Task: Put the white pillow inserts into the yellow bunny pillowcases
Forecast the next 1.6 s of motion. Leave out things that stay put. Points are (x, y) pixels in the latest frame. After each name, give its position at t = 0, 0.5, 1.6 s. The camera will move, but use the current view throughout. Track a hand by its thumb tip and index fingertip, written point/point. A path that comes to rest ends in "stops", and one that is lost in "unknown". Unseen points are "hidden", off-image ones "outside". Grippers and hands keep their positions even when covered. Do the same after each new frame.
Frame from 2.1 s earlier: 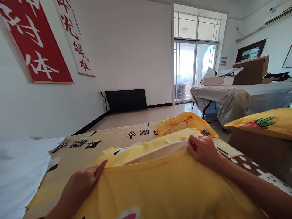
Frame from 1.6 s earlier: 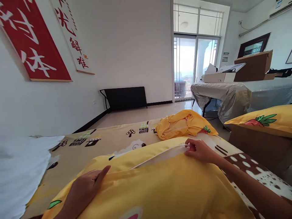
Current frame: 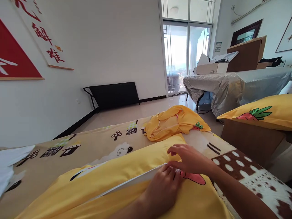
yellow bunny pillowcase: (128, 182) (123, 184) (115, 193)
white pillow insert: (132, 181) (135, 187) (131, 178)
left hand: (177, 183)/(182, 178) (178, 192)/(182, 180) (186, 175)/(179, 176)
right hand: (171, 164)/(170, 158) (167, 171)/(167, 167) (185, 150)/(177, 139)

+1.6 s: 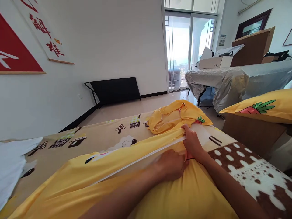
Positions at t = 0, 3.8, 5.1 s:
yellow bunny pillowcase: (123, 176) (135, 168) (135, 164)
right hand: (187, 140)/(180, 130) (191, 142)/(185, 140) (188, 135)/(182, 132)

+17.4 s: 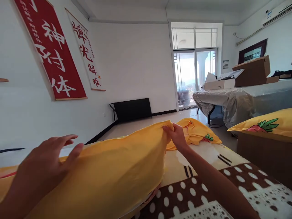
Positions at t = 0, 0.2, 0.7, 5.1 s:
yellow bunny pillowcase: (94, 176) (100, 173) (110, 168) (102, 179)
left hand: (79, 145)/(79, 139) (158, 130)/(152, 125) (160, 116)/(155, 122) unknown
right hand: (163, 127)/(165, 132) (163, 123)/(165, 128) (165, 171)/(161, 164) (165, 187)/(165, 182)

